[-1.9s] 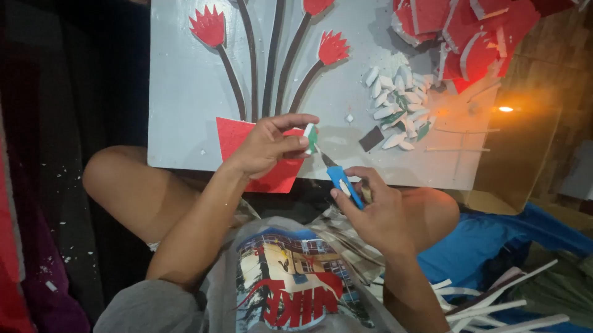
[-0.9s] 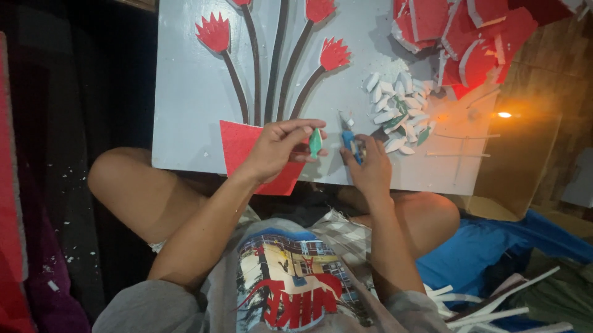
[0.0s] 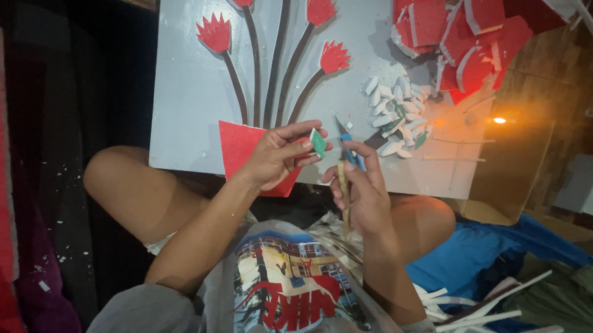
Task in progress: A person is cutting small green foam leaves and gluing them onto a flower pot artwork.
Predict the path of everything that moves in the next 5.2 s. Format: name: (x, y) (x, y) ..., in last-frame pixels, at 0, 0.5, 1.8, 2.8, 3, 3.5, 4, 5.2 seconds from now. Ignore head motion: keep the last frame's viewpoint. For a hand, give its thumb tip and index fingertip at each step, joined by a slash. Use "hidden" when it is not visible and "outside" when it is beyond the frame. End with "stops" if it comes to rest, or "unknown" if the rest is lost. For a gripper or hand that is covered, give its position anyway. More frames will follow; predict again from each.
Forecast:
wooden-handled carving tool: (345, 191) (329, 194) (325, 195) (327, 202) stops
left hand: (310, 144)/(316, 122) (308, 149)/(314, 128) (306, 152)/(312, 133) stops
right hand: (350, 164)/(349, 143) (331, 155)/(328, 147) (324, 154)/(324, 147) (325, 158)/(327, 150) (330, 159)/(328, 149) stops

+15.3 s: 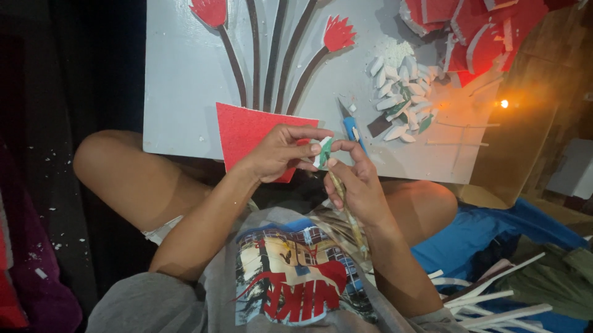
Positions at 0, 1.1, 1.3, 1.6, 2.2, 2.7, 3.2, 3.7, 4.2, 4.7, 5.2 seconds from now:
left hand: (317, 151)/(326, 135) (311, 143)/(318, 124) (313, 143)/(319, 125) (314, 144)/(321, 126) stops
right hand: (333, 161)/(332, 147) (343, 153)/(335, 140) (342, 153)/(335, 139) (343, 151)/(336, 139) (339, 152)/(334, 138) stops

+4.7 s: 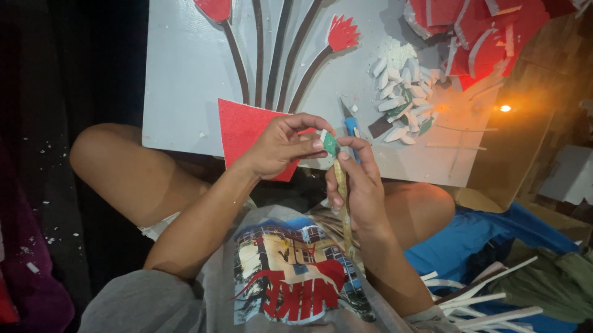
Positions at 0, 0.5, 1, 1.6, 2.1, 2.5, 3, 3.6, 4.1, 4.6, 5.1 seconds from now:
right hand: (346, 155)/(343, 140) (343, 154)/(342, 140) (350, 160)/(348, 142) (343, 158)/(340, 140) (340, 160)/(336, 145) (337, 159)/(335, 147) (336, 161)/(335, 148) (342, 164)/(338, 149) (341, 163)/(337, 151) stops

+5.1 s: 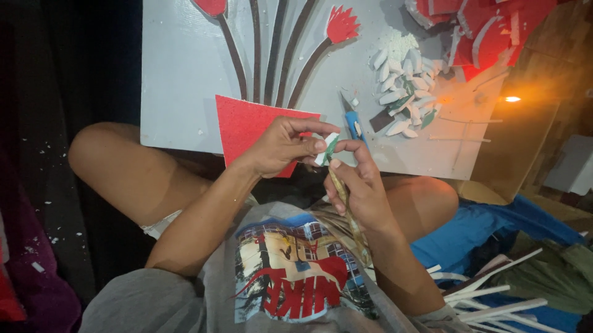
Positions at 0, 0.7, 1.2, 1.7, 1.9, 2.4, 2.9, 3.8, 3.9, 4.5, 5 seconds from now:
small green and white foam leaf: (328, 149) (327, 142) (314, 125) (316, 124) (316, 124) (318, 126) (310, 116) (317, 137) (318, 137) (317, 139) (317, 141)
wooden-handled carving tool: (347, 204) (351, 201) (343, 187) (335, 175) (335, 175) (335, 178) (350, 181) (347, 161) stops
left hand: (322, 146)/(331, 129) (318, 140)/(330, 122) (304, 125)/(314, 104) (308, 126)/(312, 105) (308, 126)/(314, 107) (312, 128)/(317, 110) (302, 115)/(308, 96) (312, 133)/(323, 119) (311, 134)/(323, 120) (312, 135)/(323, 122) (312, 138)/(323, 125)
right hand: (337, 162)/(337, 147) (347, 158)/(342, 143) (359, 124)/(362, 118) (332, 136)/(329, 124) (331, 135)/(329, 123) (331, 137)/(329, 126) (348, 139)/(347, 125) (333, 157)/(328, 141) (333, 156)/(330, 142) (330, 156)/(327, 145) (332, 158)/(329, 148)

